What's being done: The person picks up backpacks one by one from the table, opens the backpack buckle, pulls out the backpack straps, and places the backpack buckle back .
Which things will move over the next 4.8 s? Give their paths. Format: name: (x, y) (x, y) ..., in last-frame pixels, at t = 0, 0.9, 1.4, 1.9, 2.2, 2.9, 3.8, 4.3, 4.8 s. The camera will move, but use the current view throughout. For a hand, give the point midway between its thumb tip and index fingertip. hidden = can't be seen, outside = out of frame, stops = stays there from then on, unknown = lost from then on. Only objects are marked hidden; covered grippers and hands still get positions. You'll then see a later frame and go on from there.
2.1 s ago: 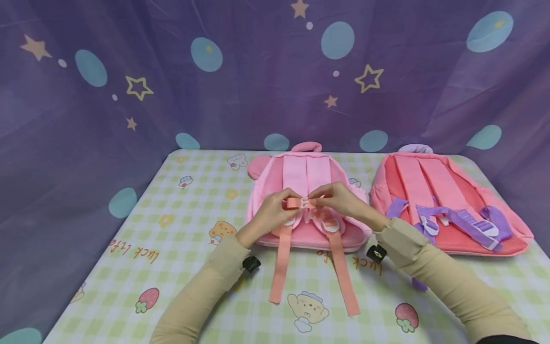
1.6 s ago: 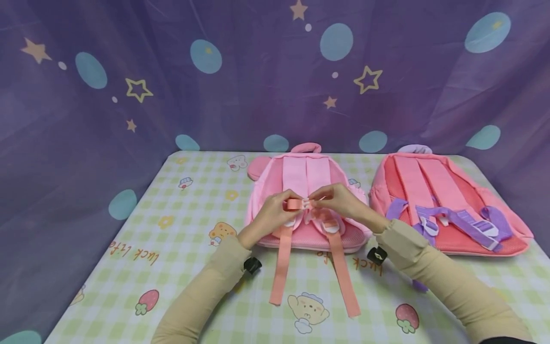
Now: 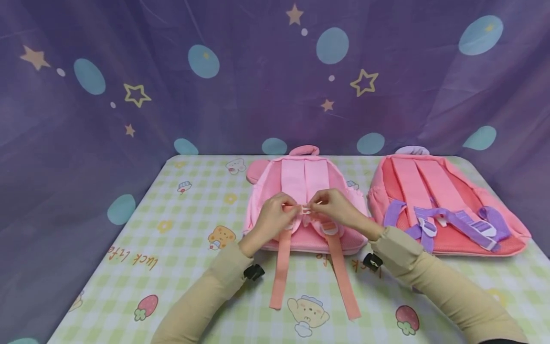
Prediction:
small white plastic buckle: (306, 209) (307, 209) (308, 209) (308, 210) (308, 210) (308, 211) (309, 214) (313, 218) (315, 220)
peach backpack chest strap: (296, 209) (296, 209) (297, 210) (298, 212) (298, 211) (299, 214) (301, 215) (303, 214) (306, 215)
left hand: (292, 207) (292, 209) (292, 211) (292, 212) (294, 210) (295, 224) (296, 210) (297, 210) (302, 219)
right hand: (302, 208) (305, 205) (305, 208) (304, 210) (304, 210) (305, 210) (307, 213) (310, 217) (312, 219)

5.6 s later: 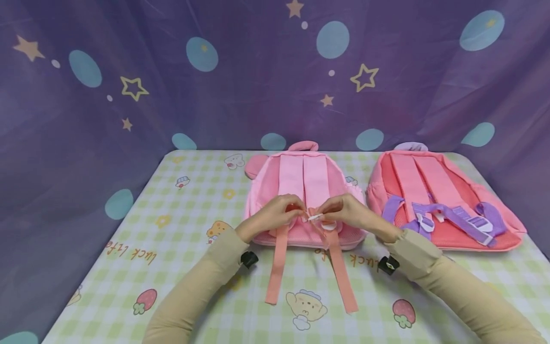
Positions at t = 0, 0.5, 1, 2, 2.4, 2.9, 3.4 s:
small white plastic buckle: (315, 217) (319, 217) (318, 216) (318, 220) (317, 220) (313, 224) (311, 228)
left hand: (298, 212) (300, 214) (304, 217) (293, 206) (288, 205) stops
right hand: (313, 216) (316, 216) (315, 216) (314, 219) (314, 221) (311, 224) (309, 228)

